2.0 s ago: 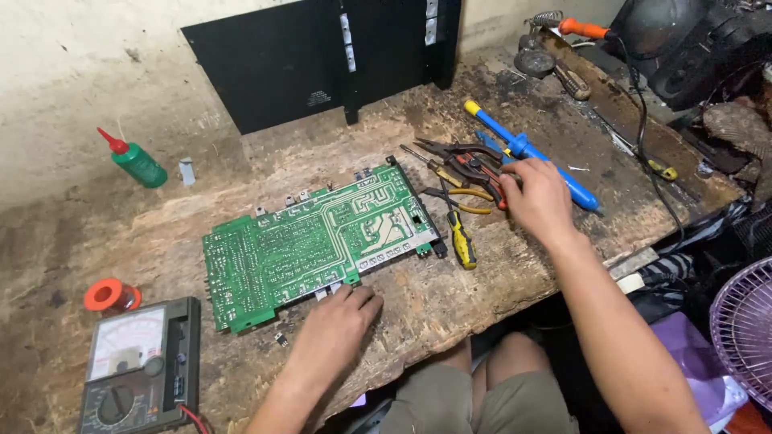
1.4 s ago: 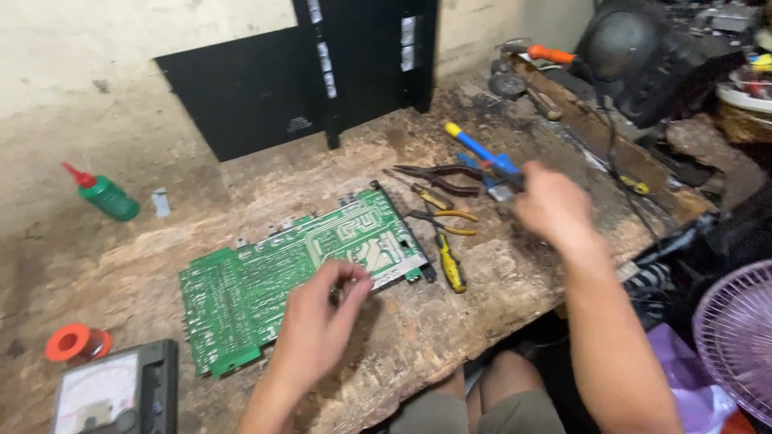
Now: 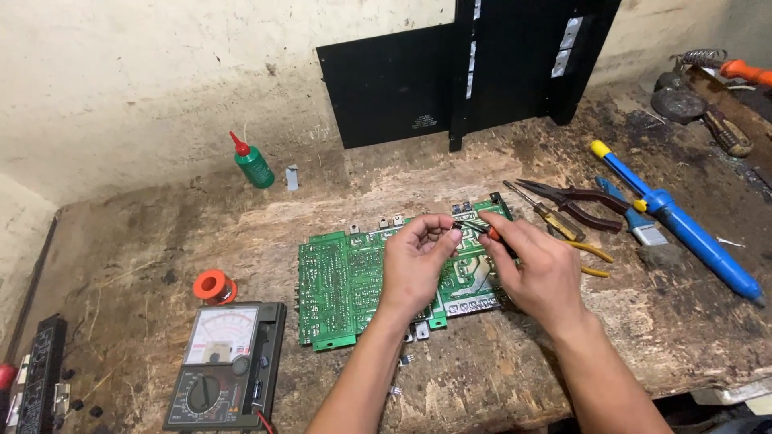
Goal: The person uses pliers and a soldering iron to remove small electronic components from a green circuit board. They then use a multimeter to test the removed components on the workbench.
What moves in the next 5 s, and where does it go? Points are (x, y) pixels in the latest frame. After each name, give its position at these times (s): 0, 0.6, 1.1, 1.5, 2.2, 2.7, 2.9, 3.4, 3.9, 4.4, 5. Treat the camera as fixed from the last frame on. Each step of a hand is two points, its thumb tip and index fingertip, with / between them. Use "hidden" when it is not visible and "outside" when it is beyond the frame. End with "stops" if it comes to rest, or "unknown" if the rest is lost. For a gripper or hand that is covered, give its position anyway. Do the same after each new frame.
black and orange utility knife: (497, 236) (498, 243) (498, 244) (497, 245) (501, 244) (503, 236) (503, 242) (516, 246) (493, 245) (489, 246) (496, 246)
small black three-legged transistor: (457, 224) (458, 230) (466, 245) (460, 232) (463, 234) (464, 235) (460, 232) (466, 230) (460, 230) (459, 236) hidden
left hand: (456, 235)/(452, 222) (459, 237)/(453, 225) (470, 254)/(466, 239) (464, 242)/(459, 229) (462, 243)/(459, 233) (466, 244)/(462, 231) (462, 241)/(458, 227) (461, 241)/(464, 227) (457, 237)/(465, 231) (454, 242)/(461, 255) (448, 246)/(454, 256)
right hand: (486, 242)/(480, 223) (481, 246)/(479, 225) (547, 208)/(547, 191) (485, 244)/(484, 227) (488, 244)/(486, 232) (491, 237)/(490, 226) (487, 240)/(488, 227) (485, 246)/(491, 223) (483, 241)/(476, 224) (481, 241)/(475, 229) (484, 243)/(481, 224)

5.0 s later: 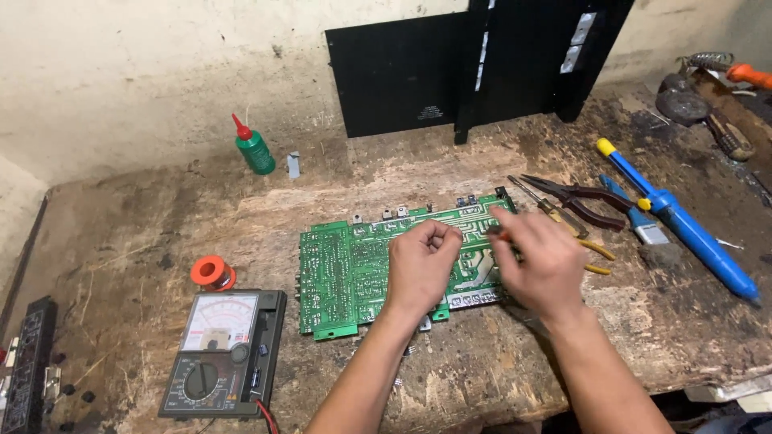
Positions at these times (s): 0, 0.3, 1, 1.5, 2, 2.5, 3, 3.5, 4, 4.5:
black and orange utility knife: (503, 239) (496, 240) (500, 241) (500, 242) (505, 240) (524, 244) (530, 242) (627, 197) hidden hidden
dark-handled long-nose pliers: (575, 198) (575, 198) (575, 198) (575, 198) (575, 198) (575, 198) (575, 198) (575, 198) (574, 192) (598, 186)
small black three-legged transistor: hidden hidden (464, 228) (472, 227) (472, 226) (472, 224) (480, 233) (466, 226) stops
left hand: (455, 237)/(460, 248) (461, 239)/(465, 249) (463, 240)/(467, 250) (463, 237)/(467, 250) (466, 234)/(473, 243) (471, 232)/(465, 222) (488, 245)/(477, 224) (468, 234)/(462, 216) (458, 231)/(459, 214) (458, 233)/(460, 219)
right hand: (490, 235)/(489, 216) (487, 237)/(481, 220) (489, 238)/(484, 219) (487, 243)/(481, 226) (493, 232)/(491, 212) (504, 233)/(507, 216) (505, 234)/(510, 214) (623, 210)/(637, 201) (574, 205)/(583, 202) (609, 196)/(599, 188)

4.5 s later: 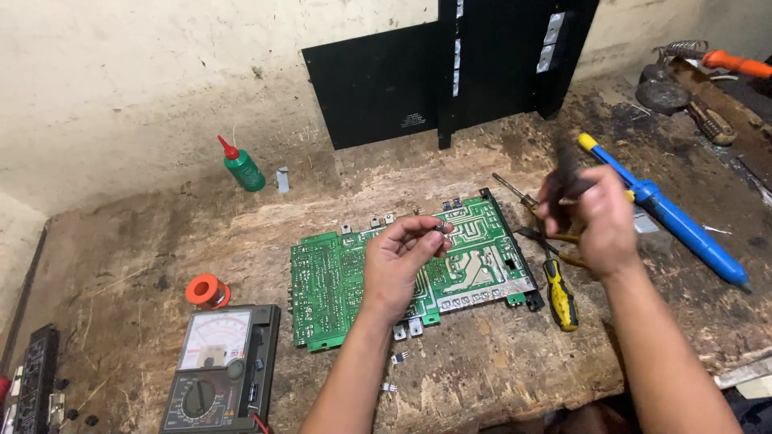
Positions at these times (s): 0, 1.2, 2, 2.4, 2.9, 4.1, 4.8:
dark-handled long-nose pliers: (567, 183) (487, 235) (485, 236) (489, 232) (494, 233) (585, 211) (585, 211)
orange-handled soldering iron: (716, 59) (716, 59) (716, 59) (716, 59) (716, 59) outside (703, 307)
small black three-legged transistor: (442, 228) (431, 221) (432, 221) (434, 224) (434, 223) (439, 229) (560, 234)
left hand: (437, 238)/(438, 225) (435, 228)/(428, 217) (434, 230)/(429, 218) (436, 233)/(431, 220) (436, 231)/(430, 217) (438, 238)/(436, 226) (561, 240)/(552, 227)
right hand: (583, 192)/(574, 184) (485, 249)/(494, 241) (482, 253)/(490, 245) (488, 247)/(494, 243) (490, 248)/(492, 231) outside (725, 336)/(725, 317)

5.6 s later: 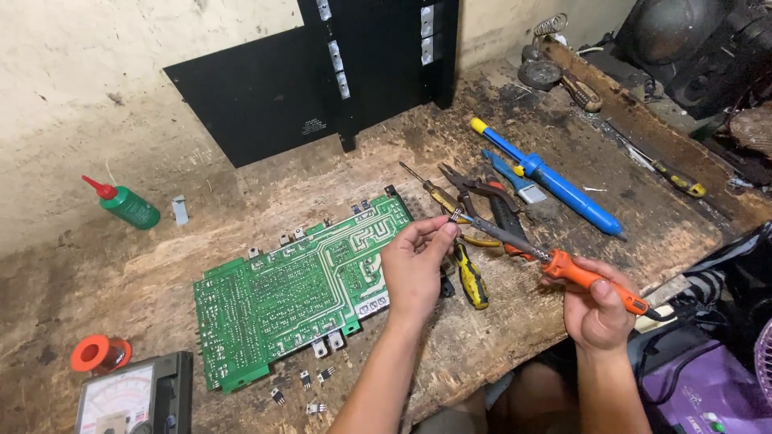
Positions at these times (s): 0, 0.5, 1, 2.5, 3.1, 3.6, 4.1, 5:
orange-handled soldering iron: (562, 266) (563, 266) (566, 267) (598, 306) (569, 299) (574, 298) (652, 339) (594, 342)
small black three-legged transistor: (455, 218) (455, 218) (454, 217) (462, 220) (463, 222) (463, 221) (461, 226) (494, 242)
left hand: (453, 230)/(449, 220) (453, 231)/(450, 220) (453, 231)/(450, 221) (460, 234)/(454, 221) (463, 235)/(458, 224) (463, 234)/(458, 223) (467, 236)/(457, 224) (487, 254)/(488, 253)
right hand: (596, 286)/(583, 265) (595, 285)/(581, 265) (596, 285)/(585, 267) (623, 345)/(617, 312) (595, 333)/(589, 302) (596, 329)/(591, 300) (657, 381)/(670, 351) (622, 390)/(617, 357)

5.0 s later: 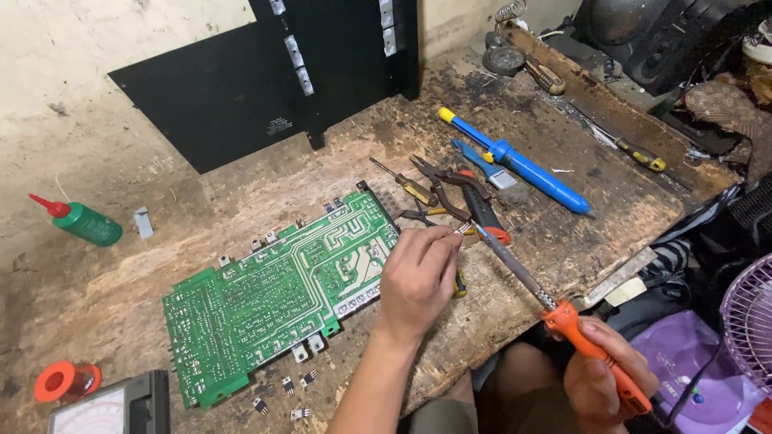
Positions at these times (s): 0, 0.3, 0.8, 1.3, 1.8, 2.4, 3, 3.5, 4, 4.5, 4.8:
dark-handled long-nose pliers: (444, 182) (444, 182) (444, 182) (444, 182) (444, 182) (444, 182) (444, 182) (448, 164) (428, 237) stops
orange-handled soldering iron: (563, 319) (558, 321) (559, 321) (573, 312) (622, 301) outside (525, 22) stops
small black three-legged transistor: (463, 229) (463, 230) (465, 230) (465, 230) (467, 230) (398, 210) (384, 210) (373, 211) (356, 208) stops
left hand: (458, 242)/(458, 241) (460, 245)/(457, 241) (461, 244)/(459, 242) (461, 244)/(459, 242) (462, 242)/(464, 236) (393, 215)/(394, 208) (372, 205)/(370, 200) (358, 206)/(362, 201) (351, 206)/(348, 200) stops
right hand: (595, 363)/(590, 332) (590, 362)/(584, 332) (587, 363)/(586, 331) (603, 351)/(599, 323) (648, 331)/(645, 307) outside (439, 193)/(453, 176) (445, 181)/(450, 160) (432, 260)/(427, 250) (432, 258)/(435, 258) (434, 260)/(443, 260)

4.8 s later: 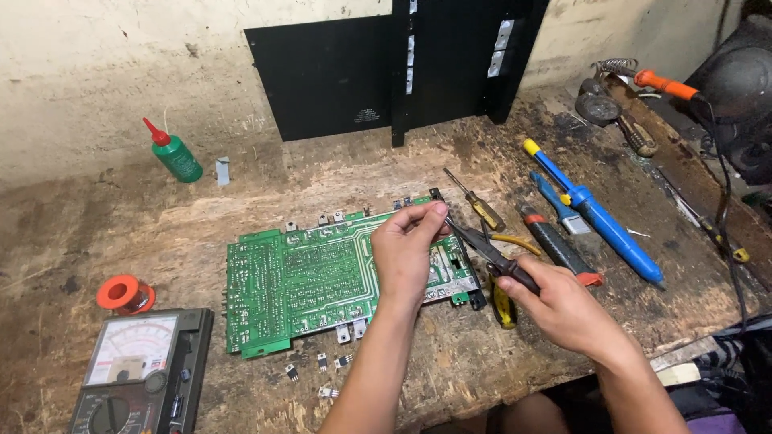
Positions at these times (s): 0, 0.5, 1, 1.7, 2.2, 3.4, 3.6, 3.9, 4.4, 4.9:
dark-handled long-nose pliers: (498, 262) (504, 260) (503, 264) (498, 269) (502, 269) (496, 267) (497, 268) (499, 269) (583, 256) (606, 251)
small black three-legged transistor: (446, 217) (452, 208) (452, 208) (450, 209) (453, 210) (452, 209) (452, 209) (453, 210) (454, 211) (469, 223)
left hand: (445, 211)/(441, 204) (444, 212)/(448, 200) (445, 214)/(448, 200) (443, 214)/(448, 201) (445, 213)/(449, 202) (446, 211)/(450, 200) (447, 211)/(451, 201) (448, 212)/(451, 202) (444, 210)/(452, 200) (464, 224)/(465, 219)
right hand: (501, 283)/(508, 286) (510, 286)/(499, 286) (509, 288)/(501, 282) (514, 292)/(506, 310) (511, 288)/(495, 301) (503, 296)/(488, 302) (505, 294)/(490, 304) (507, 293)/(501, 314) (581, 282)/(569, 289) (648, 138)/(635, 160)

